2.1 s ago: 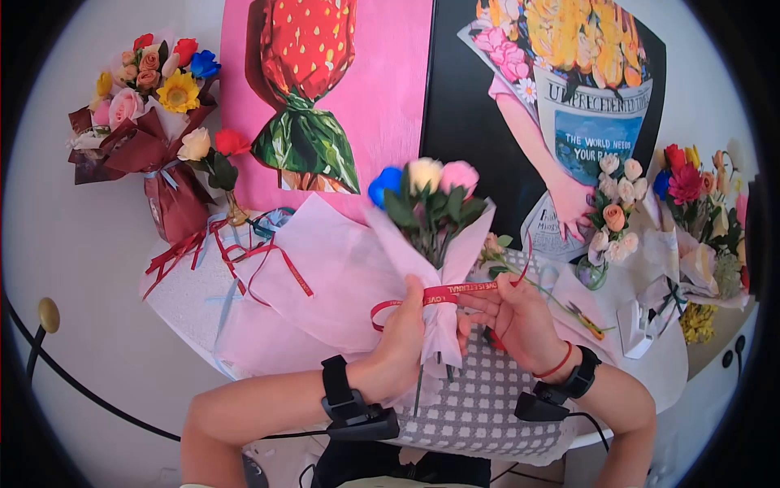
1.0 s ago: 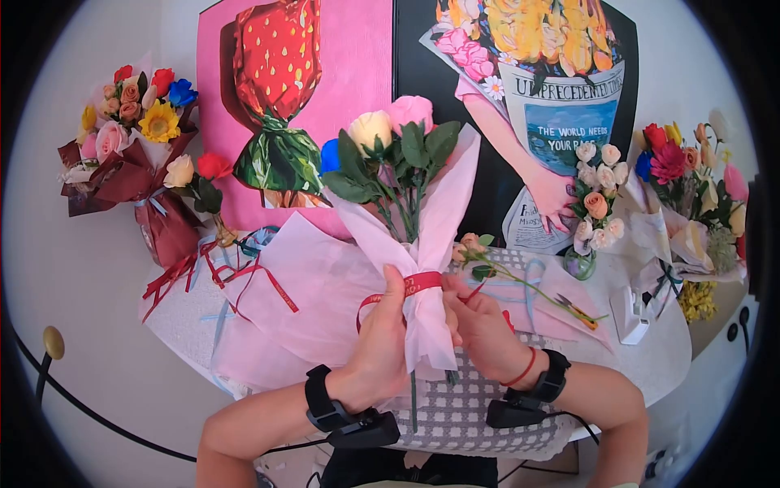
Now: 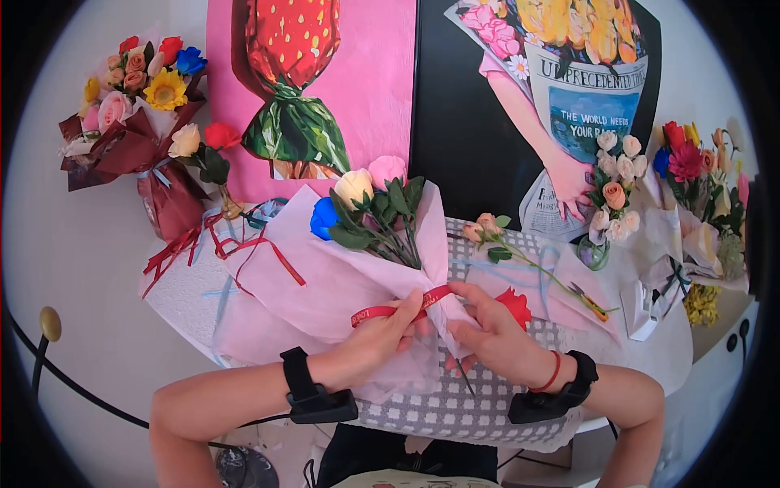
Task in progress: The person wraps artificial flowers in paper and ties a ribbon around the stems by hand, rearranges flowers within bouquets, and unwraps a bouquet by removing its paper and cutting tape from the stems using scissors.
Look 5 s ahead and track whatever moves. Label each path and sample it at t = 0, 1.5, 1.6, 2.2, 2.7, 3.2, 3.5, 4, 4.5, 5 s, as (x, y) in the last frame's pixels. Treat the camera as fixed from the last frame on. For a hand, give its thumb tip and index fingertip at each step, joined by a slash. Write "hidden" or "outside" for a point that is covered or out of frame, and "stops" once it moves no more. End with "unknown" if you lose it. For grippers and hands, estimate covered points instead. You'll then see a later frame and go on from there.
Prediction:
red ribbon with gold lettering: (427, 299) (429, 313) (429, 313) (423, 313) (422, 316) (414, 316) (413, 314) (406, 316) stops
left hand: (416, 291)/(419, 330) (403, 322)/(388, 339) (401, 322)/(385, 337) (393, 323)/(382, 326) (393, 324)/(385, 326) (389, 324)/(382, 324) (387, 323)/(380, 325) (370, 322)/(362, 323) (366, 324)/(360, 323) (360, 314)/(355, 312)
right hand: (451, 324)/(448, 287) (446, 303)/(455, 309) (449, 304)/(459, 306) (455, 316)/(446, 310) (443, 324)/(440, 315) (431, 320)/(419, 305) (424, 322)/(411, 313) (424, 320)/(405, 314) (425, 318)/(407, 315) (421, 320)/(414, 314)

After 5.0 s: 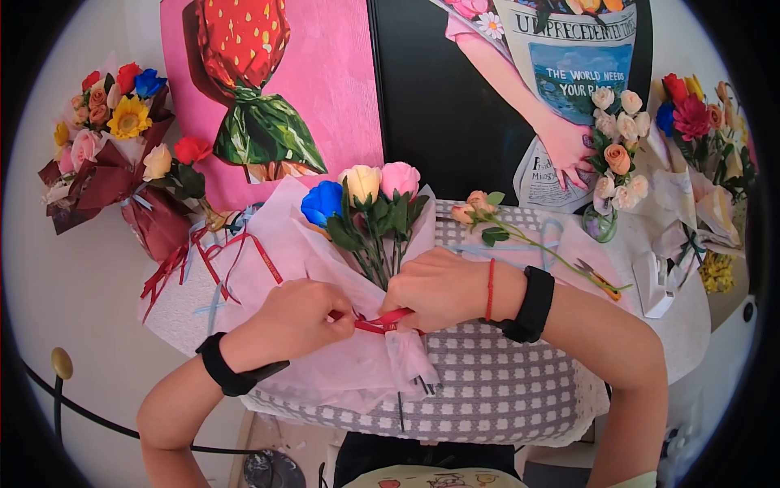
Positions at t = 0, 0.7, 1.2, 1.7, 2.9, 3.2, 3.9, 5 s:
red ribbon with gold lettering: (385, 321) (396, 309) (391, 304) (394, 302) (393, 323) (392, 323) (398, 320) (403, 282)
left hand: (339, 322)/(335, 319) (401, 274)/(394, 288) (360, 347)/(370, 341) (384, 316)/(389, 313) (356, 334)/(366, 334) (351, 332)/(358, 325) (369, 313)/(386, 313) (382, 299)/(379, 303)
right hand: (406, 322)/(399, 316) (386, 322)/(406, 316) (388, 313)/(411, 320) (385, 300)/(396, 310) (430, 321)/(439, 315) (430, 320)/(441, 313) (433, 313)/(445, 308) (413, 191)/(406, 239)

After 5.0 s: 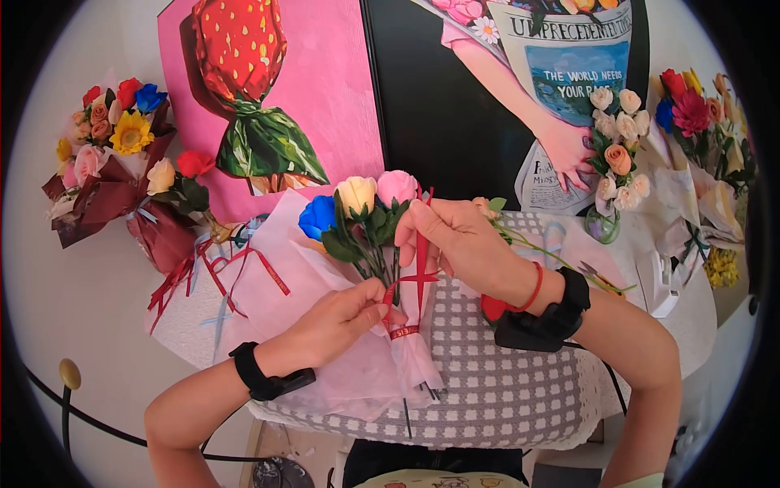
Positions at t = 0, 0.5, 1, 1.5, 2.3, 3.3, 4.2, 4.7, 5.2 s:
red ribbon with gold lettering: (405, 293) (392, 296) (397, 300) (399, 301) (392, 299) (393, 300) (407, 294) (397, 291) (389, 293)
left hand: (385, 309)/(382, 313) (386, 300)/(394, 308) (386, 294)/(404, 296) (388, 293)/(397, 307) (388, 299)/(404, 294) (392, 319)/(404, 314) (409, 298)/(423, 293) (390, 290)/(405, 290) (368, 295)/(380, 306)
right hand: (412, 204)/(406, 250) (408, 204)/(385, 246) (385, 266)/(375, 255) (389, 261)/(386, 255) (385, 272)/(398, 272) (381, 262)/(399, 264) (422, 278)/(407, 284) (416, 299)/(413, 307) (420, 291)/(421, 296)

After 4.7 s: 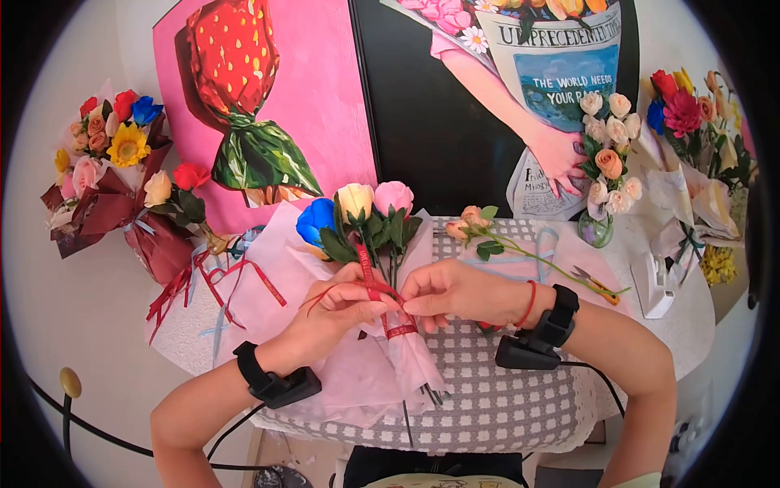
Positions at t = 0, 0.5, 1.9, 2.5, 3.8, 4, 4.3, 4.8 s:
three-rose bouquet in pink paper: (379, 282) (371, 275) (365, 278) (357, 278) stops
left hand: (382, 301)/(397, 301) (361, 306)/(373, 316) (368, 309)/(377, 324) (376, 288)/(386, 307) (377, 279)/(381, 306) (378, 281)/(378, 310) (380, 281)/(383, 310) (385, 287)/(392, 310)
right hand: (408, 308)/(405, 316) (412, 301)/(413, 305) (409, 304)/(408, 305) (391, 279)/(386, 279) (380, 262)/(383, 256) (374, 258)/(379, 254) (376, 257)/(381, 257) (394, 241)/(398, 237)

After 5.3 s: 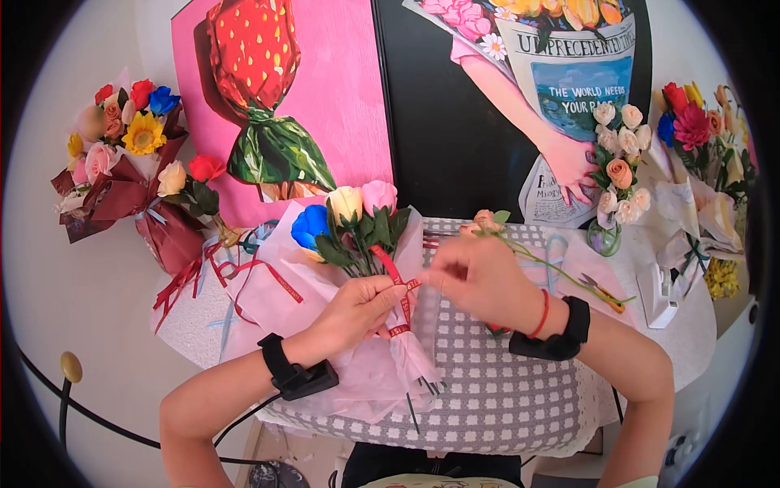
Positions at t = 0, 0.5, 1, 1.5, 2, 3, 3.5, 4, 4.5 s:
red ribbon with gold lettering: (405, 290) (404, 293) (402, 291) (401, 294) (391, 305) (378, 315) (377, 311) stops
left hand: (401, 288)/(412, 306) (402, 287)/(410, 306) (400, 281)/(408, 303) (392, 278)/(395, 298) (376, 305)/(373, 324) (358, 314)/(352, 332) (363, 290)/(361, 312) (371, 279)/(381, 284) (379, 263)/(391, 270)
right hand: (429, 271)/(444, 272) (392, 340)/(416, 341) (403, 310)/(402, 307) (407, 312)/(410, 310) (401, 326)/(400, 319) (399, 329)/(400, 325) (395, 324)/(397, 324) stops

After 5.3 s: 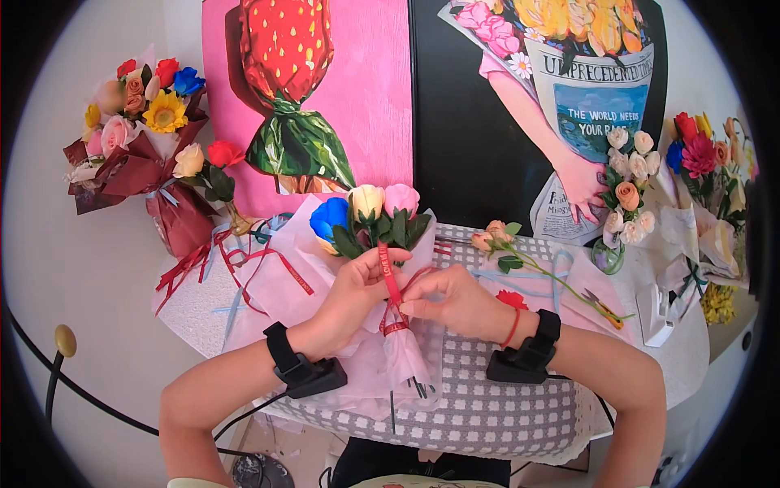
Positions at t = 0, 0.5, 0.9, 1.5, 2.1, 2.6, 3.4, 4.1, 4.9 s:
red ribbon with gold lettering: (394, 296) (398, 298) (402, 301) (403, 299) (402, 302) (400, 306) (406, 310) (399, 312) (399, 315)
left hand: (403, 271)/(411, 263) (401, 294)/(401, 274) (401, 296)/(401, 296) (398, 297)/(398, 302) (402, 297)/(399, 300) (405, 301)/(402, 308) (406, 296)/(412, 311) (401, 297)/(405, 317) (399, 308)/(400, 299)
right hand: (406, 310)/(401, 312) (407, 310)/(404, 308) (412, 311)/(413, 314) (421, 302)/(429, 308) (415, 299)/(420, 292) (407, 287)/(414, 285) (422, 295)/(432, 292) (406, 314)/(418, 316) (415, 316)/(421, 317)

